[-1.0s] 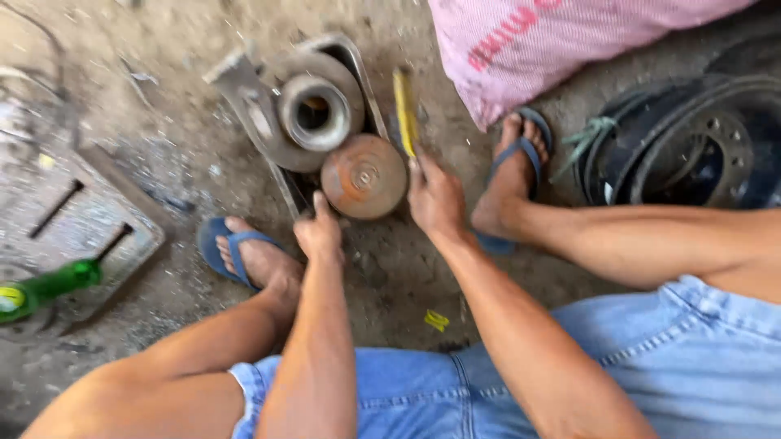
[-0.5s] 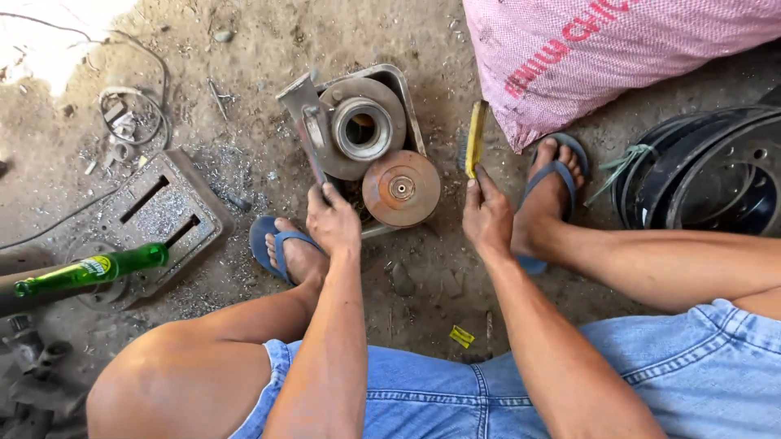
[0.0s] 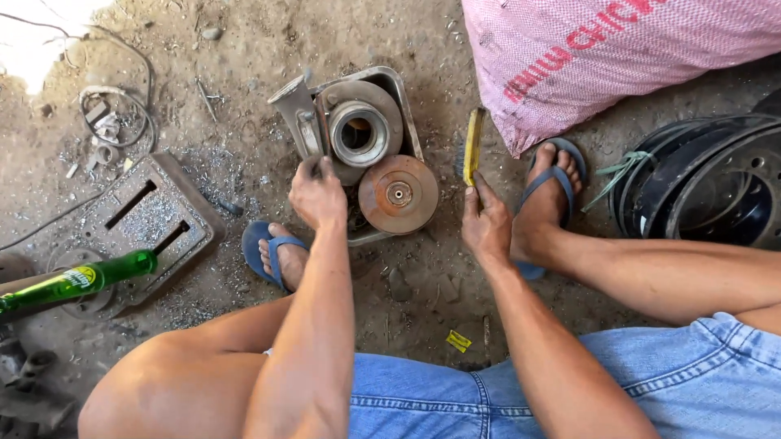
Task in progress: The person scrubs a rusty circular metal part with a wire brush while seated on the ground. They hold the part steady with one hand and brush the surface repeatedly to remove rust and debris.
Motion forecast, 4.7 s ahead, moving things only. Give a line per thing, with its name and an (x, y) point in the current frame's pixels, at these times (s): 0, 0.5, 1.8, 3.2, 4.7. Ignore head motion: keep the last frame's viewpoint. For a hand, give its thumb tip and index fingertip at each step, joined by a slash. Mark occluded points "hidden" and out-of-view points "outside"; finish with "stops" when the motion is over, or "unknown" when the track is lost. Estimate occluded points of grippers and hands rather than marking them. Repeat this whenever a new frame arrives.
yellow wire brush: (471, 149) (475, 151) (470, 173) (438, 150) (448, 197)
long thin metal file: (311, 159) (330, 189) stops
left hand: (326, 167)/(320, 168) (402, 209)/(368, 224) (378, 211)/(348, 200) stops
right hand: (472, 190)/(472, 171) (472, 192)/(476, 174) (460, 206)/(460, 204) (442, 194)/(441, 181) (451, 236)/(452, 224)

